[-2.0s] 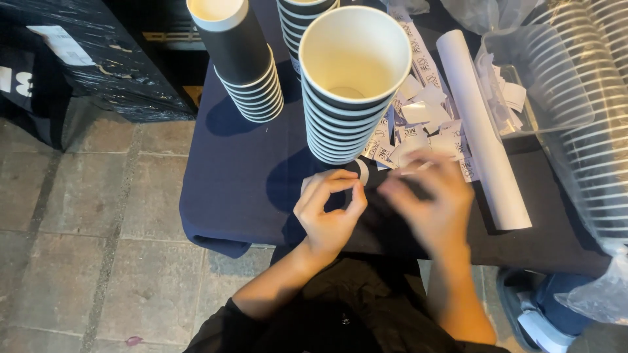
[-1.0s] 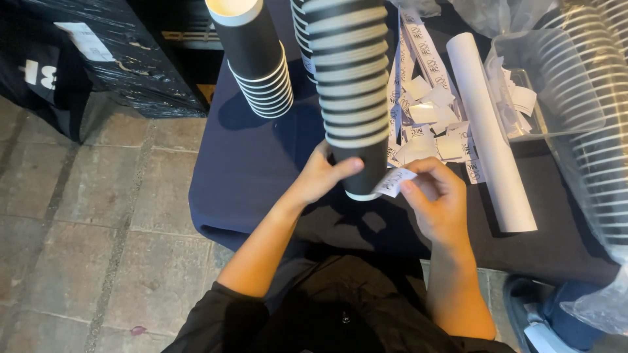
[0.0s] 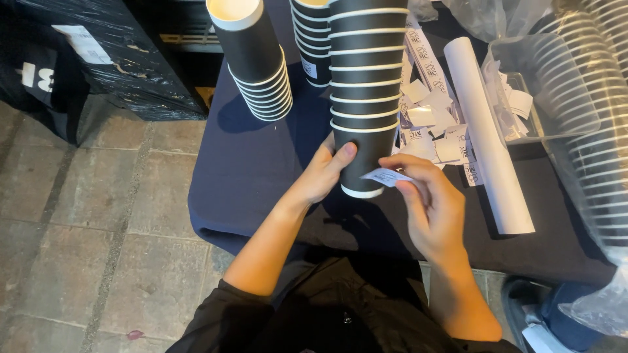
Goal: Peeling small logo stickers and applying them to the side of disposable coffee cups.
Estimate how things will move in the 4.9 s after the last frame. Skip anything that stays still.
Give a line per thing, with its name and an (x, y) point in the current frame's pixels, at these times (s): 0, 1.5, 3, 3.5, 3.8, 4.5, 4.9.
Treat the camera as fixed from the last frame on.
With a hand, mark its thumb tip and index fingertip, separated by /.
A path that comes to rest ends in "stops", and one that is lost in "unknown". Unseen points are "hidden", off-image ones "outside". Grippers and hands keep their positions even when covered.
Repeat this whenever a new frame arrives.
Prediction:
tall stack of black paper cups: (366, 93) (371, 94) (370, 95) (477, 130) (513, 126) (356, 157) (374, 120)
white MC logo sticker: (387, 177) (373, 172) (373, 178) (375, 233) (381, 217) (411, 132) hidden
black paper cup: (362, 163) (363, 167) (368, 176) (372, 217) (317, 126) (404, 74) (384, 93)
left hand: (357, 138)/(369, 129) (356, 146)/(370, 137) (350, 148)/(374, 133) (386, 216)/(392, 179) (341, 147)/(302, 82) (394, 131)/outside (369, 193)/(312, 73)
right hand: (396, 178)/(399, 182) (387, 166)/(387, 169) (388, 184)/(404, 141) (416, 171)/(449, 113) (430, 174)/(459, 138) (338, 203)/(342, 144) (398, 182)/(412, 145)

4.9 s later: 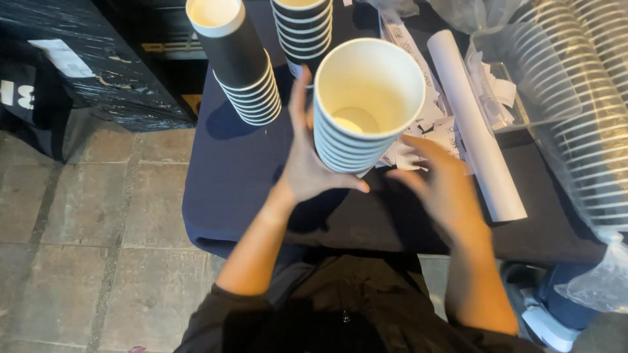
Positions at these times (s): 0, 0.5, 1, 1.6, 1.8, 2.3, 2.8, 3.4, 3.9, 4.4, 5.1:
tall stack of black paper cups: (361, 118) (351, 96) (344, 84) (349, 90) (349, 90) (349, 90) (349, 90) (349, 90) (349, 90) (349, 90) (360, 75)
white MC logo sticker: hidden (455, 162) (406, 161) (383, 194) (364, 167) (369, 169) (364, 170) (355, 177) (365, 183) (374, 170) (383, 158)
black paper cup: (369, 90) (364, 48) (353, 28) (360, 37) (360, 37) (360, 37) (360, 37) (360, 37) (360, 37) (360, 37) hidden
black paper cup: hidden (330, 159) (326, 145) (331, 152) (331, 152) (331, 152) (331, 152) (331, 152) (331, 152) (345, 150) (362, 149)
left hand: (362, 190)/(297, 75) (352, 163)/(326, 107) (354, 142)/(305, 107) (363, 202)/(376, 201) (355, 179)/(359, 178) (364, 186)/(377, 187) (360, 189)/(376, 185) (363, 189)/(373, 198) (350, 181)/(348, 184) (356, 169)/(338, 155) (351, 137)/(359, 119)
right hand: (389, 177)/(401, 140) (458, 169)/(458, 152) (420, 168)/(418, 174) (384, 191)/(393, 193) (382, 183)/(382, 180) (377, 189)/(378, 187) (375, 193)/(375, 188) (371, 198)/(373, 196) (447, 150)/(448, 145) (377, 172)/(384, 170) (386, 154)/(393, 163)

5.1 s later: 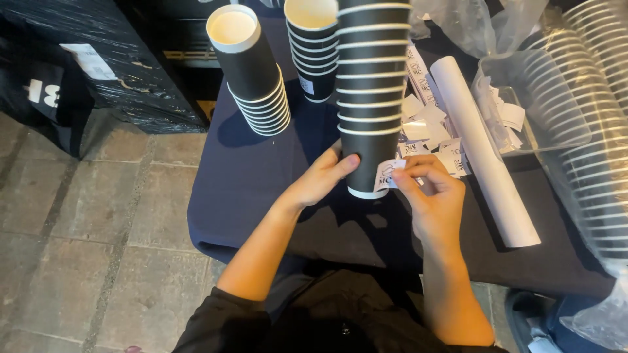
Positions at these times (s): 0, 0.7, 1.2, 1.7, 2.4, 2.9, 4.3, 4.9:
tall stack of black paper cups: (371, 93) (374, 97) (393, 108) (397, 105) (409, 105) (391, 110) (377, 124) (373, 116)
white MC logo sticker: (390, 175) (380, 171) (382, 189) (398, 181) (390, 195) (367, 194) hidden hidden
black paper cup: (369, 165) (370, 170) (380, 185) (386, 183) (386, 191) (368, 190) (392, 86) (389, 69)
left hand: (359, 153)/(368, 135) (356, 158)/(369, 139) (367, 177)/(382, 153) (377, 169)/(387, 143) (377, 183)/(379, 143) (348, 177)/(365, 149) (369, 195)/(342, 72) (361, 177)/(342, 116)
right hand: (393, 172)/(400, 180) (386, 169)/(394, 173) (401, 169)/(420, 137) (380, 166)/(415, 133) (408, 176)/(428, 137) (388, 198)/(416, 134) (356, 188)/(380, 122) (460, 150)/(454, 133)

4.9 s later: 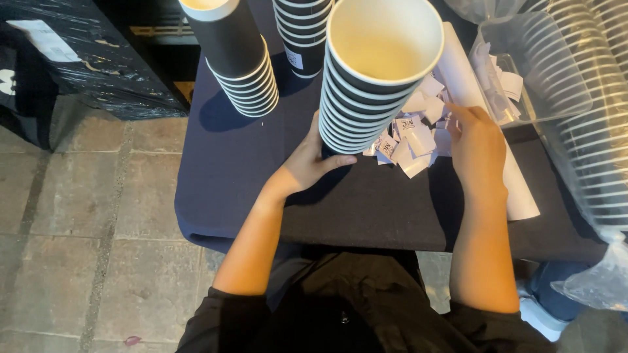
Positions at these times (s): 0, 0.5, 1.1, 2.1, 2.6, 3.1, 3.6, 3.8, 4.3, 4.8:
tall stack of black paper cups: (368, 93) (362, 95) (356, 90) stops
white MC logo sticker: hidden hidden (442, 146) (420, 147) (369, 166) (364, 164) (369, 172) (368, 171) (425, 108) (422, 153)
black paper cup: (386, 38) (375, 41) (369, 31) stops
left hand: (355, 159)/(331, 95) (362, 158)/(324, 94) (358, 161)/(323, 91) (352, 160)/(299, 112) (367, 182)/(359, 180) (365, 192)/(369, 191) (366, 198)/(377, 199) (367, 196)/(376, 199) (390, 182)/(391, 170) (377, 176)/(396, 173)
right hand: (454, 125)/(448, 108) (449, 153)/(450, 126) (467, 162)/(451, 140) (426, 155)/(430, 146) (383, 168)/(394, 152) (375, 189)/(377, 183) (378, 197)/(382, 191) (381, 197)/(384, 190) (454, 122)/(452, 113) (433, 154)/(432, 150)

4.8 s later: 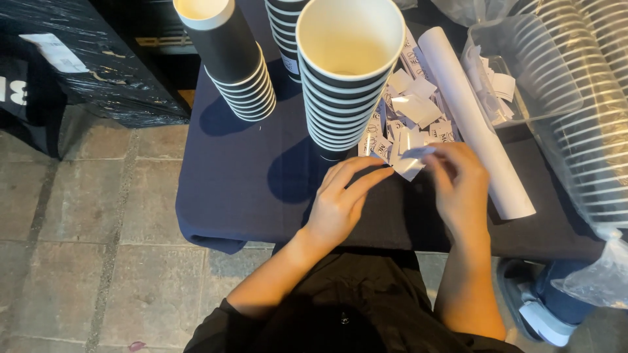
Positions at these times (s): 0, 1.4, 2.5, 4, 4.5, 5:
tall stack of black paper cups: (343, 90) (343, 90) (343, 90) (359, 82) stops
white MC logo sticker: (417, 153) (369, 164) (358, 164) (390, 157) (368, 152) (366, 153)
black paper cup: (332, 155) (332, 155) (332, 155) (349, 146) (358, 147) (359, 151)
left hand: (371, 175)/(390, 172) (369, 181)/(373, 182) (344, 167)/(343, 169) (356, 119)/(355, 102) (350, 113)/(366, 109) (347, 117)/(363, 108)
right hand: (427, 153)/(427, 150) (374, 185)/(377, 182) (409, 151)/(410, 146) (398, 158)/(396, 156) (382, 149)/(384, 153) (380, 150)/(386, 149)

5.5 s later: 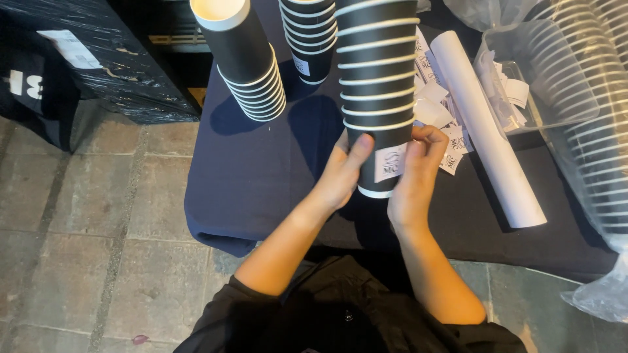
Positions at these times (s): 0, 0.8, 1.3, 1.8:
tall stack of black paper cups: (378, 93) (420, 95) (516, 94) (373, 141)
white MC logo sticker: (391, 163) (380, 192) hidden hidden
black paper cup: (379, 163) (372, 186) (324, 132) (393, 47)
left hand: (369, 131)/(378, 119) (384, 179)/(378, 133) (346, 160)/(307, 105) (390, 91)/outside
right hand: (416, 146)/(416, 135) (409, 184)/(457, 119) (461, 148)/(493, 72) (348, 192)/(354, 119)

